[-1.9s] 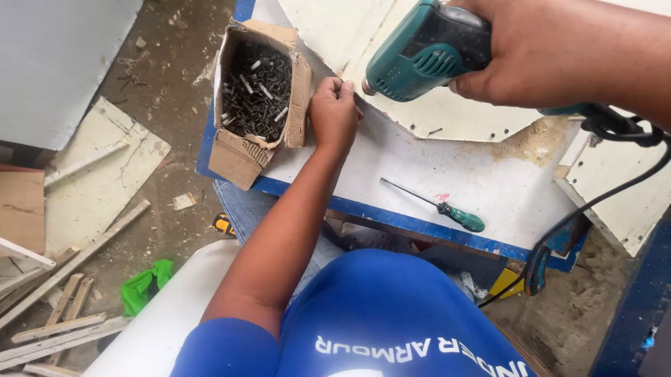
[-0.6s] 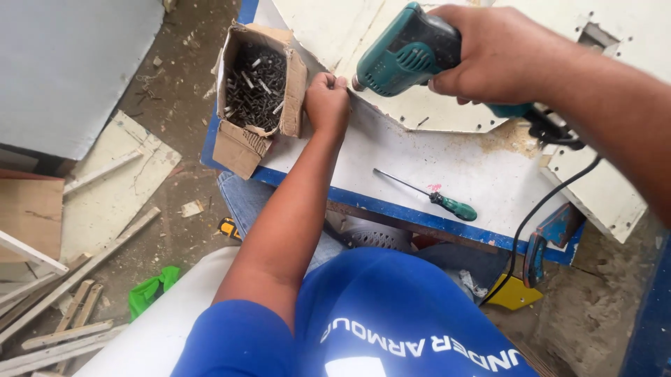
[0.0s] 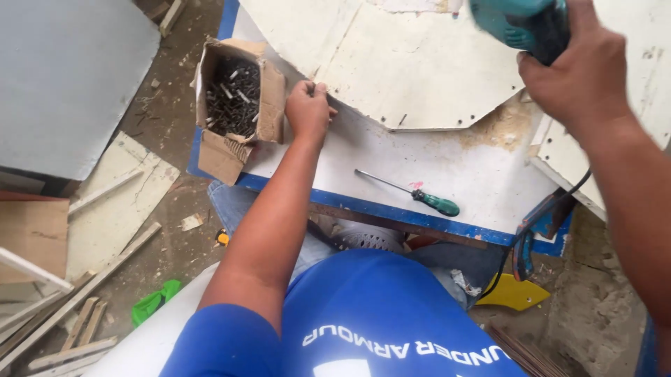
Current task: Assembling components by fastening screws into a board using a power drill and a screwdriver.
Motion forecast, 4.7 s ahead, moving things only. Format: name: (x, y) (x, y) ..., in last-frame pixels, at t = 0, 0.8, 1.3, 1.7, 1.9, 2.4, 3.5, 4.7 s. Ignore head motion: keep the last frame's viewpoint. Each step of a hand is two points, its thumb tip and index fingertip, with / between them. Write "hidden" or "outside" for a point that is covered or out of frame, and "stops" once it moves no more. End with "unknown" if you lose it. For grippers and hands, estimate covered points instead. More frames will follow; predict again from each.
teal corded power drill: (524, 21) (502, 54) (509, 54) stops
green-handled screwdriver: (417, 195) (417, 195) (414, 194) (419, 192) (419, 192) (418, 190) (420, 191) (394, 72)
left hand: (321, 83)/(322, 92) (332, 95)/(318, 95) (215, 88)/(215, 97) (196, 88)/(204, 91) (198, 88)/(209, 90) (227, 88)/(230, 96) (340, 78)/(342, 76) (338, 92)/(335, 59)
right hand: (520, 53)/outside (478, 97)/(510, 54) (419, 198)/(422, 181) (417, 196)/(423, 184) (416, 195)/(423, 183) (413, 196)/(423, 184) (413, 194)/(424, 183) (405, 70)/(417, 52)

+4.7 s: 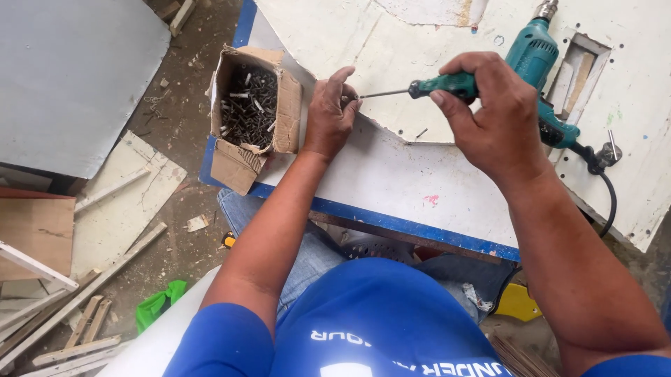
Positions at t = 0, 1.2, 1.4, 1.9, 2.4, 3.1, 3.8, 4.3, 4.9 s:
green-handled screwdriver: (421, 89) hidden hidden hidden (381, 57) (380, 61) (377, 57) (379, 62) (385, 65)
small dark screw: (350, 98) (342, 111) stops
left hand: (356, 103)/(355, 70) (367, 99)/(364, 92) stops

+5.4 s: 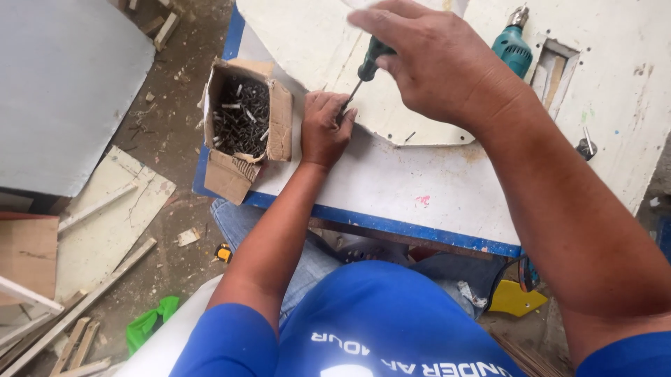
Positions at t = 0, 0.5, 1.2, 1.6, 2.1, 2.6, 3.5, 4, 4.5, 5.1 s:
green-handled screwdriver: (367, 70) (371, 78) (371, 72) (366, 71) (363, 78) (379, 45) (371, 68) (367, 81) hidden hidden
left hand: (353, 109)/(351, 101) (352, 108)/(350, 99) (353, 108)/(351, 99) (353, 108)/(351, 99) (353, 107)/(352, 98) (391, 51)/(372, 18) (393, 100)/(389, 57) (398, 94)/(388, 49) (377, 83)/(384, 60) (376, 66)/(372, 72)
right hand: (376, 60)/(361, 25) (360, 56)/(383, 46) (359, 55)/outside (354, 57)/(377, 23) (369, 79)/(347, 50) (335, 45)/(401, 35) (309, 56)/(295, 31) (324, 39)/(306, 23) (339, 62)/(304, 45) outside

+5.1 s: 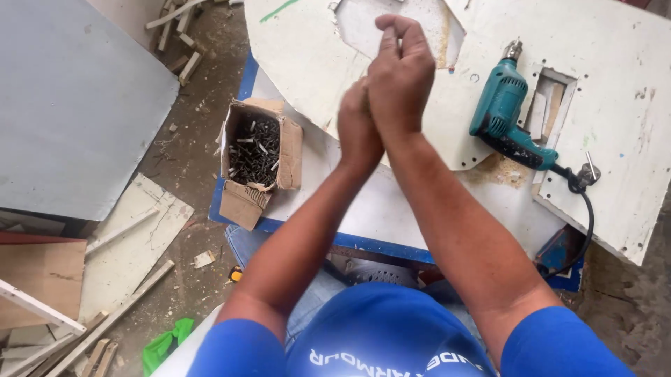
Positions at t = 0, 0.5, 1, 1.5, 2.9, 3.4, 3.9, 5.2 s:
green-handled screwdriver: hidden hidden hidden hidden (369, 106) (361, 123) (369, 129) hidden
left hand: (374, 109)/(370, 115) (373, 112)/(365, 118) (375, 114)/(368, 125) (360, 95)/(376, 101) (380, 118)/(377, 124) (371, 123)/(378, 125) (384, 133)/(378, 134) (372, 114)/(378, 107)
right hand: (377, 42)/(360, 31) (367, 52)/(354, 43) (368, 63)/(359, 59) (339, 59)/(328, 49) (374, 67)/(347, 52) (345, 90)/(319, 73) (337, 95)/(312, 83) (364, 63)/(350, 50)

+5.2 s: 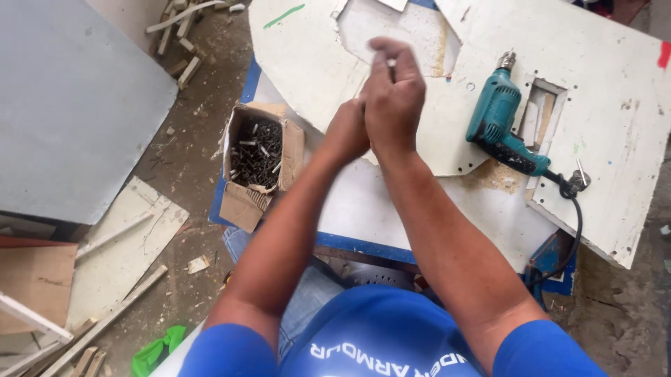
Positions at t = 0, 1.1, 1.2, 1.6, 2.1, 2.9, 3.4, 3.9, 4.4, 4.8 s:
left hand: (377, 111)/(383, 105) (363, 117)/(362, 126) (363, 120)/(359, 129) (382, 124)/(389, 129) (398, 134)/(396, 132) (376, 111)/(379, 126) (382, 108)/(385, 115) (361, 107)/(359, 112) (385, 119)/(377, 120) (364, 113)/(360, 124)
right hand: (373, 60)/(360, 46) (332, 90)/(306, 86) (357, 70)/(336, 58) (350, 84)/(331, 72) (344, 86)/(329, 81) (382, 36)/(364, 41) (366, 55)/(346, 59) (374, 34)/(365, 21) (325, 112)/(296, 97) (384, 33)/(367, 35)

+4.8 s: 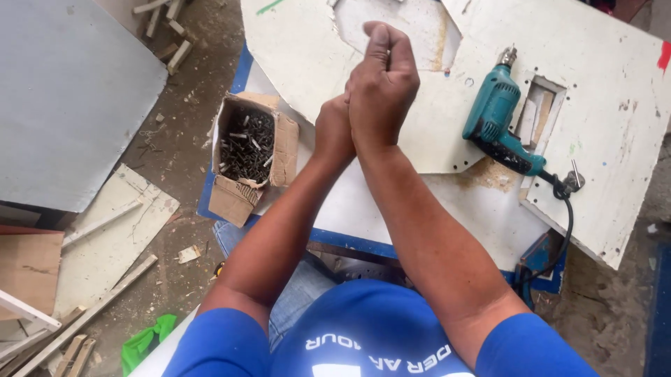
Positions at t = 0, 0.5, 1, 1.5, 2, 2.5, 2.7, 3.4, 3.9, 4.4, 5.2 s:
green-handled screwdriver: hidden hidden hidden hidden (385, 131) (436, 169) (430, 167) (415, 167) (411, 170) hidden hidden
left hand: (358, 112)/(353, 123) (362, 114)/(360, 117) (383, 107)/(372, 93) (364, 138)/(375, 134) (386, 151)/(393, 124) (403, 176)/(410, 160) (412, 171)/(396, 174) (400, 173)/(393, 175) (397, 173)/(397, 177) (376, 174)/(382, 176) (413, 172)/(410, 171)
right hand: (379, 33)/(361, 34) (354, 53)/(335, 42) (347, 109)/(310, 67) (386, 70)/(370, 49) (400, 76)/(386, 64) (450, 110)/(434, 105) (456, 118)/(441, 112) (430, 122)/(413, 116) (411, 141)/(395, 144) (406, 140)/(386, 135) (406, 147)/(389, 138)

